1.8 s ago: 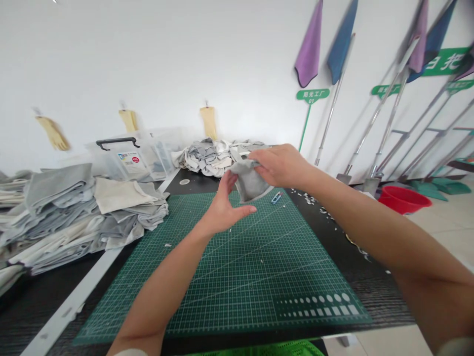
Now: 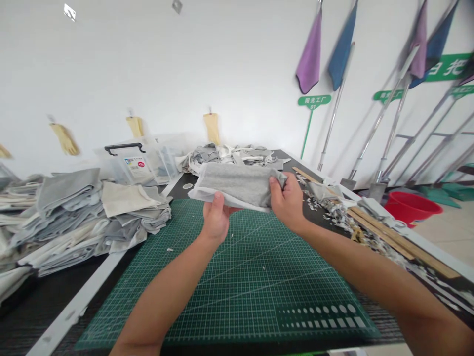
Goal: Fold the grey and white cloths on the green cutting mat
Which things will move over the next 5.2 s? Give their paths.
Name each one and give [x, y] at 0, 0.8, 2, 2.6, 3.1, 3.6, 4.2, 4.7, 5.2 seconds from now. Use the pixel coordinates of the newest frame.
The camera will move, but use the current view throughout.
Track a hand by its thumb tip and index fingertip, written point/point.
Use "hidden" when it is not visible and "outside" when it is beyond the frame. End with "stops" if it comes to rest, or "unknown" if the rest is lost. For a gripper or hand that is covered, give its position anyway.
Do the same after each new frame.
grey cloth with white edging: [237, 186] [240, 211] [255, 222] [234, 208] [234, 243] [243, 239] [242, 209] [244, 212] [245, 227]
left hand: [221, 191]/[226, 183] [233, 200]/[231, 188] [243, 207]/[245, 199] [232, 200]/[231, 198] [244, 211]/[246, 215] [245, 230]/[244, 226] [229, 195]/[226, 190] [229, 208]/[240, 197] [240, 210]/[241, 203]
right hand: [273, 178]/[274, 178] [265, 228]/[259, 210] [267, 203]/[262, 199] [249, 229]/[251, 208] [254, 228]/[257, 208] [259, 215]/[256, 222] [270, 207]/[265, 204] [247, 222]/[253, 193] [248, 212]/[239, 204]

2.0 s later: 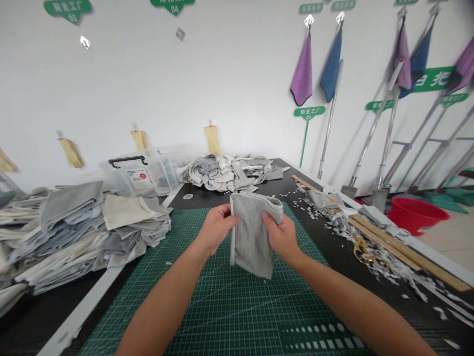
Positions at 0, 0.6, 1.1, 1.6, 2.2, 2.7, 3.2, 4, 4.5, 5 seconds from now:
grey cloth with white edging: [253, 233] [233, 220] [232, 255] [241, 251] [240, 221] [243, 224] [243, 239] [245, 245] [249, 247] [247, 248]
left hand: [241, 219]/[243, 210] [231, 211]/[230, 209] [242, 222]/[244, 227] [243, 242]/[243, 238] [228, 206]/[224, 202] [227, 220]/[238, 209] [238, 222]/[239, 214] [234, 216]/[236, 211] [248, 232]/[250, 214] [255, 245]/[264, 227]
right hand: [264, 214]/[260, 210] [248, 240]/[250, 219] [252, 239]/[255, 219] [257, 227]/[255, 233] [268, 218]/[263, 215] [245, 234]/[250, 205] [246, 223]/[238, 215] [259, 222]/[252, 216] [253, 217]/[246, 213] [254, 213]/[246, 205]

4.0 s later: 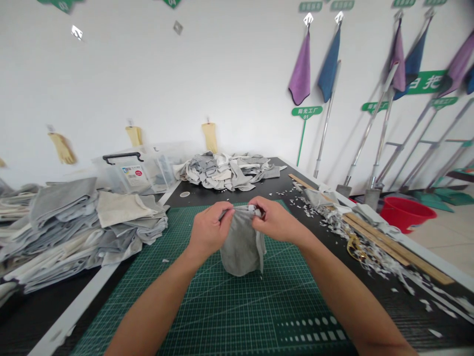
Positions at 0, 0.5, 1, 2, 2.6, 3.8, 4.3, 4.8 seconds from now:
grey cloth with white edging: [242, 241] [247, 243] [245, 244] [258, 208] [266, 195] [260, 199] [261, 202] [257, 212]
left hand: [232, 212]/[234, 208] [246, 229]/[247, 211] [252, 242]/[262, 223] [236, 218]/[231, 196] [263, 264]/[262, 239] [266, 255]/[267, 236] [271, 265]/[265, 261] [248, 222]/[248, 211]
right hand: [257, 218]/[250, 213] [251, 214]/[244, 210] [252, 209]/[244, 202] [276, 186]/[274, 178] [287, 180]/[284, 172] [276, 186]/[276, 180] [277, 186]/[276, 179] [281, 192]/[281, 182]

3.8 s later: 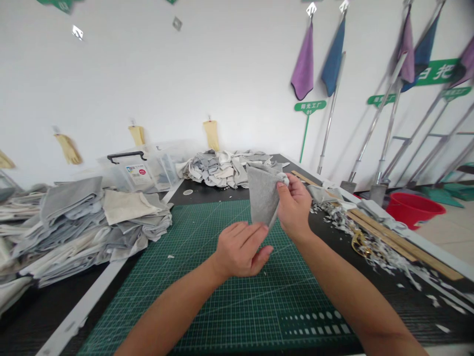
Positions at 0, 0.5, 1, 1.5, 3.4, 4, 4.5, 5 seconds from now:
grey cloth with white edging: [264, 196] [265, 198] [260, 209] [255, 204] hidden hidden hidden hidden
grey cloth with white reverse side: [240, 173] [240, 173] [240, 173] [240, 173] [240, 173] [240, 173] [243, 164] [248, 154]
left hand: [270, 251]/[270, 232] [275, 261]/[268, 257] [252, 218]/[251, 207] [232, 205]/[238, 203] [95, 172]/[74, 161] [219, 198]/[220, 196] unknown
right hand: [279, 182]/[279, 176] [280, 182]/[280, 176] [285, 187]/[284, 178] [279, 180]/[281, 175] [250, 221]/[248, 224] [254, 222]/[253, 224] stops

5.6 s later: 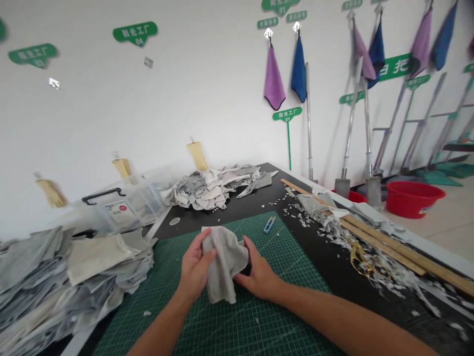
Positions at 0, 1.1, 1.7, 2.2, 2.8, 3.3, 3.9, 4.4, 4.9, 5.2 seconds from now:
grey cloth with white reverse side: [224, 259] [228, 271] [224, 265] [229, 260] [213, 276] [217, 270] [226, 261] [226, 265] [228, 279] [228, 281]
right hand: [238, 273]/[244, 237] [242, 275]/[227, 260] [223, 248]/[230, 249] [237, 234]/[239, 239] [252, 216]/[243, 209] [253, 154]/[247, 153] [231, 175]/[234, 176] [247, 221]/[244, 219] unknown

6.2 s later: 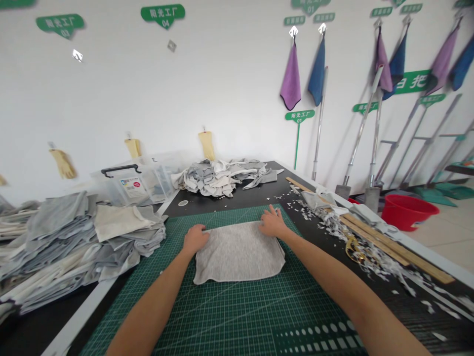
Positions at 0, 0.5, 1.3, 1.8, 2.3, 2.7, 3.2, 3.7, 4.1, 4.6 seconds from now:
grey cloth with white reverse side: [238, 252] [237, 250] [236, 241] [238, 259] [239, 262] [239, 262] [238, 262] [238, 263] [244, 265] [247, 261]
left hand: [206, 233]/[206, 229] [203, 224]/[205, 226] [205, 216]/[202, 213] [234, 216]/[230, 214] [236, 218]/[233, 219] [236, 218]/[235, 218] [228, 218]/[235, 218] [226, 223]/[228, 212] [231, 236]/[236, 225] [230, 233]/[230, 231]
right hand: [262, 226]/[262, 222] [262, 220]/[260, 219] [259, 210]/[261, 213] [238, 218]/[241, 224] [237, 220]/[240, 231] [238, 219]/[240, 231] [233, 225]/[242, 233] [234, 222]/[239, 234] [236, 223]/[233, 231] [240, 219]/[247, 230]

